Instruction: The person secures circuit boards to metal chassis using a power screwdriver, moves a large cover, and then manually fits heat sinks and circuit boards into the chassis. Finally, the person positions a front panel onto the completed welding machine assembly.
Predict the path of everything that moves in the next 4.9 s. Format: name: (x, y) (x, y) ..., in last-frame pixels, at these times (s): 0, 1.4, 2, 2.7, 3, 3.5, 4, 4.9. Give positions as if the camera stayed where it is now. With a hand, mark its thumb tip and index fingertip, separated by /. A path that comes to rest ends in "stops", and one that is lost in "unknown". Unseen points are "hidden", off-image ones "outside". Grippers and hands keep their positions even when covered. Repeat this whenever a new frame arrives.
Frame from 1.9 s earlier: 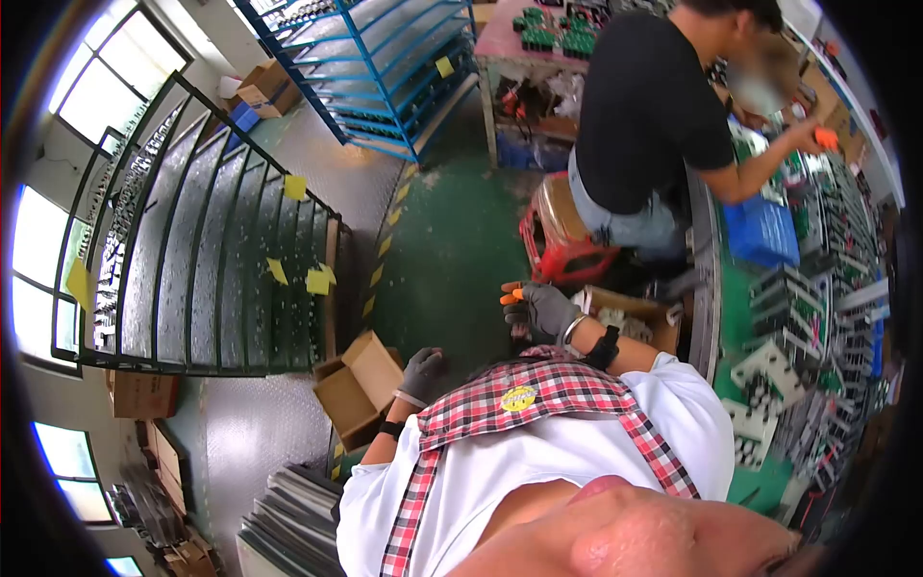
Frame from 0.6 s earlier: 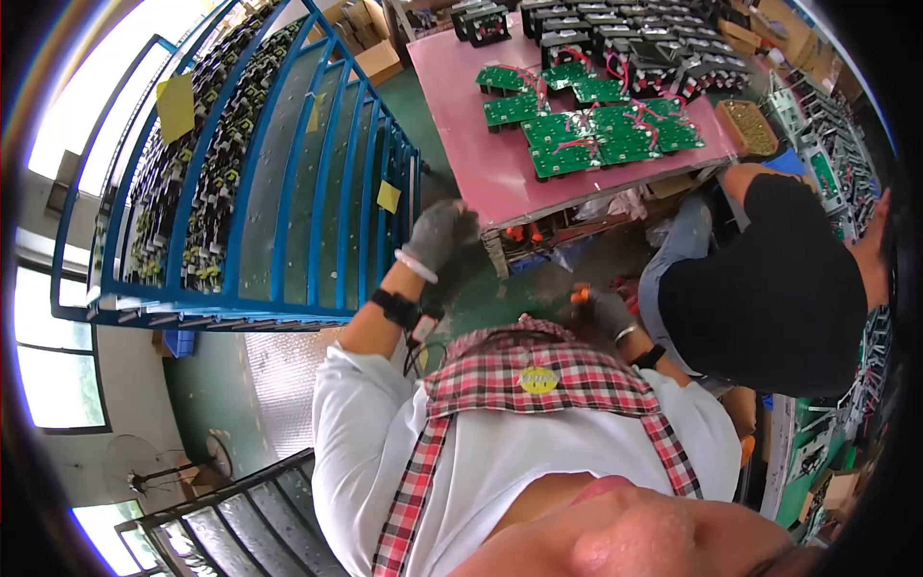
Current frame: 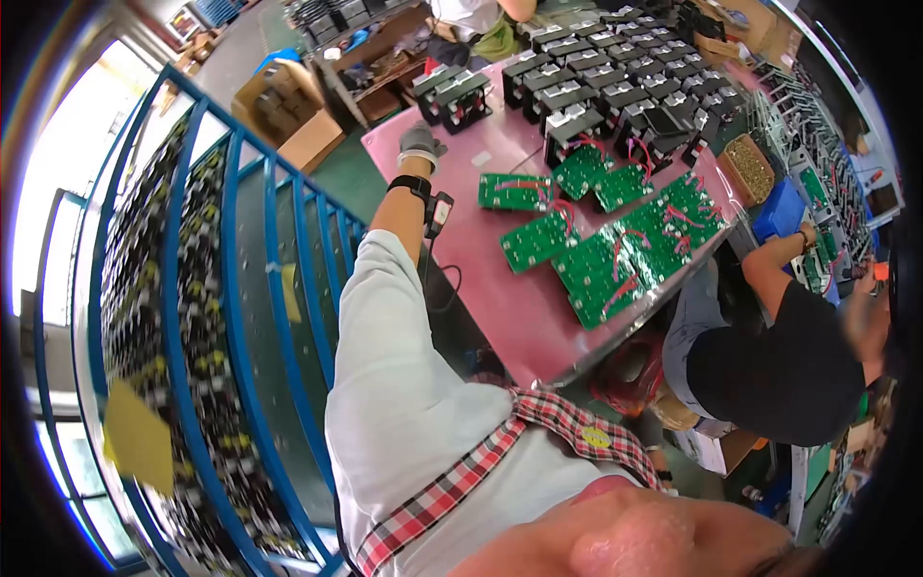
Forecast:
pair of black and silver heat sink assemblies: (453, 95) (393, 99) (461, 251) (674, 523) (682, 547) (737, 557) (782, 544) (824, 497)
left hand: (422, 121)/(426, 122) (373, 86)/(378, 94) (421, 242)/(421, 226) (690, 535)/(691, 526) (702, 555)/(702, 548) (754, 560)/(753, 556) (792, 547)/(791, 543) (833, 496)/(831, 492)
right hand: (627, 420)/(634, 407) (609, 447)/(605, 443) (609, 522)/(610, 520) (592, 556)/(589, 555) (575, 558)/(575, 556) outside outside (814, 518)/(814, 515)

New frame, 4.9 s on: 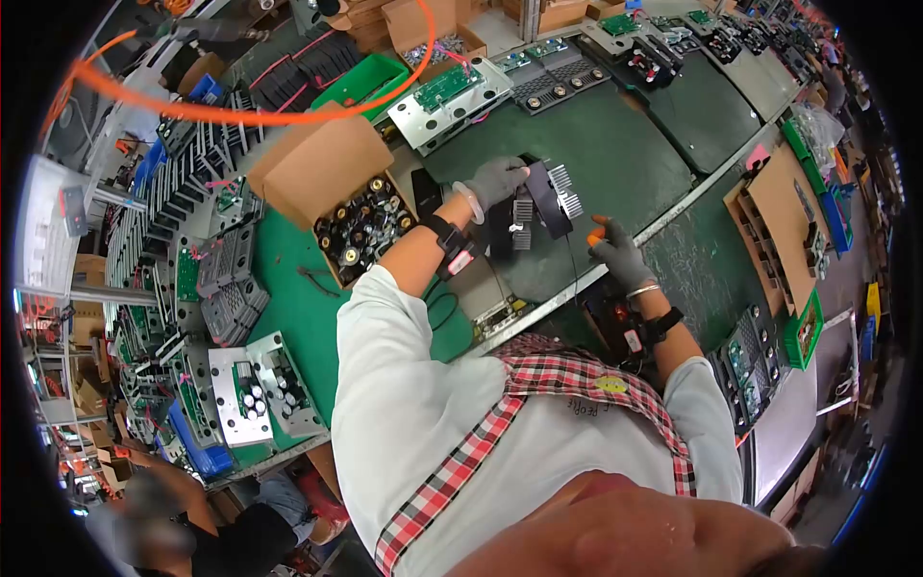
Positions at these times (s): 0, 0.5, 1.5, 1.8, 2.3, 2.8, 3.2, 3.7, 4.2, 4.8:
pair of black and silver heat sink assemblies: (534, 205) (515, 165) (467, 137) (465, 140) stops
small circuit board with silver heat sink: hidden hidden hidden hidden (815, 245) (815, 245) (817, 239) (809, 235) (644, 160) (584, 167)
small circuit board with silver heat sink: hidden hidden hidden hidden (823, 258) (823, 258) (825, 255) (818, 245) (665, 123) (607, 125)
left hand: (530, 173)/(523, 174) (486, 120)/(472, 125) (443, 150)/(443, 151) (431, 155)/(427, 158) (506, 191)/(509, 199) (545, 226)/(532, 230) (596, 231)/(583, 232) (618, 222)/(609, 231) (637, 140)/(649, 154) (582, 156)/(582, 161)
right hand: (592, 241)/(594, 221) (550, 176)/(566, 155) (498, 139)/(500, 131) (502, 143)/(509, 137) (549, 189)/(542, 174) (805, 231)/(816, 236) (819, 251)/(827, 265) (813, 247)/(814, 255) (681, 157)/(679, 138) (629, 136)/(622, 130)

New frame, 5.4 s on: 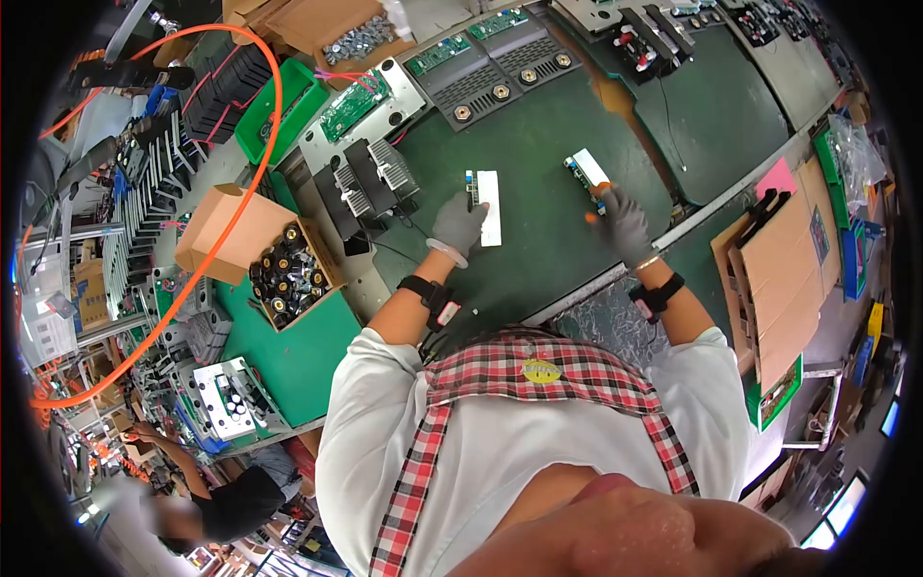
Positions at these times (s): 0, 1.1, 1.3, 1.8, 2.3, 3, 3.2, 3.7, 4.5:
small circuit board with silver heat sink: (483, 206) (478, 69) (477, 66) (468, 75) (459, 84) (459, 84) (459, 84) hidden hidden
small circuit board with silver heat sink: (587, 176) (513, 53) (513, 52) (527, 43) (527, 43) (527, 43) (527, 43) hidden hidden
metal chassis with circuit board and red wires: (252, 397) (252, 397) (252, 397) (252, 397) (252, 397) (252, 397) (252, 397) (251, 400) (230, 408)
left hand: (484, 207)/(471, 210) (462, 68)/(460, 66) (457, 66)/(455, 64) (505, 52)/(499, 40) (598, 378)/(611, 355) (348, 423)/(334, 408) (282, 406)/(262, 399) (257, 405)/(238, 392) (231, 424)/(216, 410)
right hand: (595, 215)/(599, 192) (537, 42)/(530, 38) (538, 44)/(530, 41) (552, 50)/(546, 35) (593, 170)/(582, 132) (394, 368)/(376, 354) (356, 406)/(342, 395) (332, 410)/(323, 395) (283, 410)/(279, 399)

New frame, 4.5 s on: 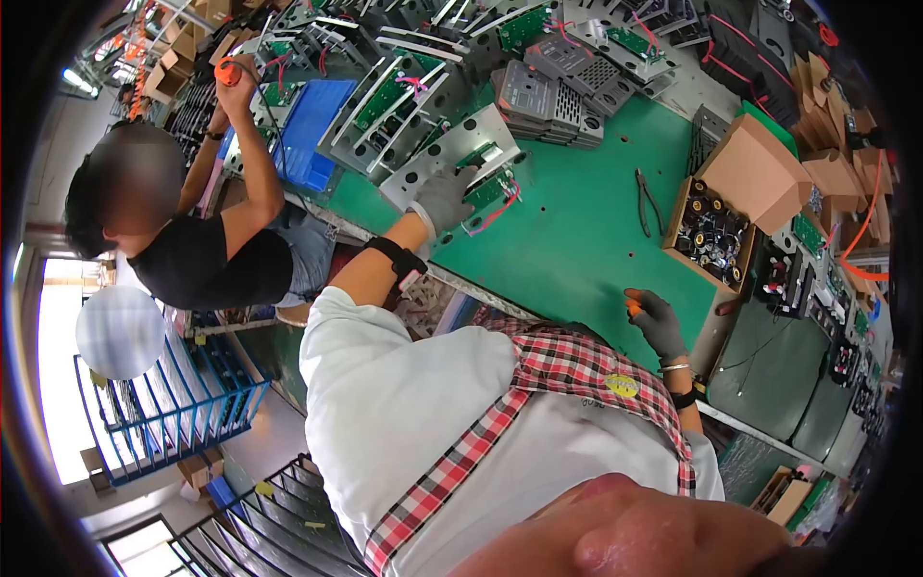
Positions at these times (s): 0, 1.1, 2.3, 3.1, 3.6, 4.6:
metal chassis with circuit board and red wires: (480, 192) (487, 183) (453, 170) (433, 184) stops
stack of gray and orange front panels: (580, 72) (580, 72) (579, 73) (591, 77) (547, 109) (579, 164)
stack of gray and orange front panels: (545, 105) (545, 105) (545, 105) (545, 105) (545, 105) (583, 184)
left hand: (468, 209)/(470, 170) (468, 209)/(473, 164) (442, 190)/(429, 155) (486, 220)/(491, 194) (540, 126)/(549, 135) (550, 164)/(558, 164)
right hand: (639, 315)/(631, 296) (626, 263)/(622, 248) (606, 92)/(606, 97) (623, 122)/(623, 112) (604, 100)/(611, 91) (616, 154)/(618, 177)

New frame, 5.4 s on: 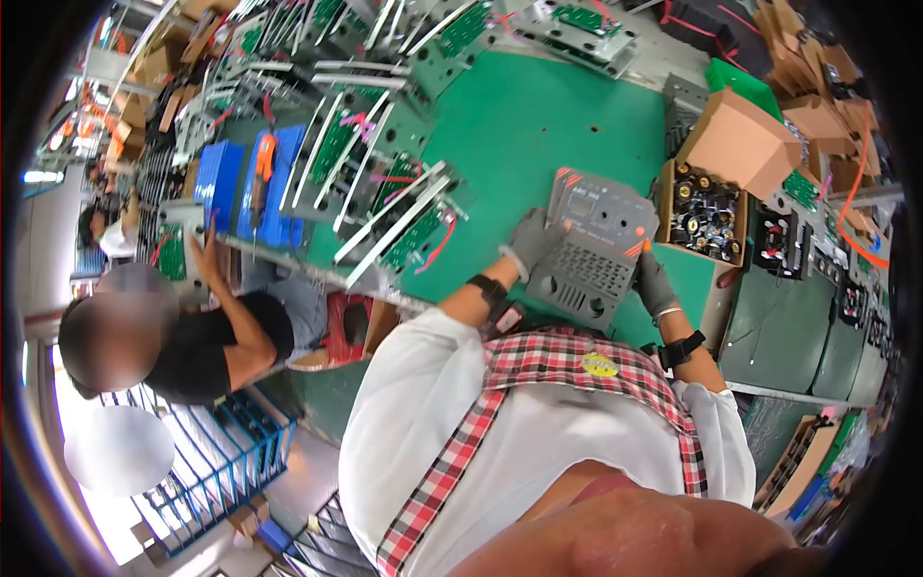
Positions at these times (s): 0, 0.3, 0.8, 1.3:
metal chassis with circuit board and red wires: (404, 226) (404, 226) (429, 210) (521, 59)
stack of gray and orange front panels: (594, 257) (589, 258) (582, 246) (576, 247)
left hand: (565, 229)/(544, 209) (484, 218)/(451, 171) (419, 240)/(404, 206) (509, 66)/(495, 40)
right hand: (645, 245)/(630, 265) (661, 256)/(654, 250) (621, 268)/(653, 243) (627, 268)/(649, 245)

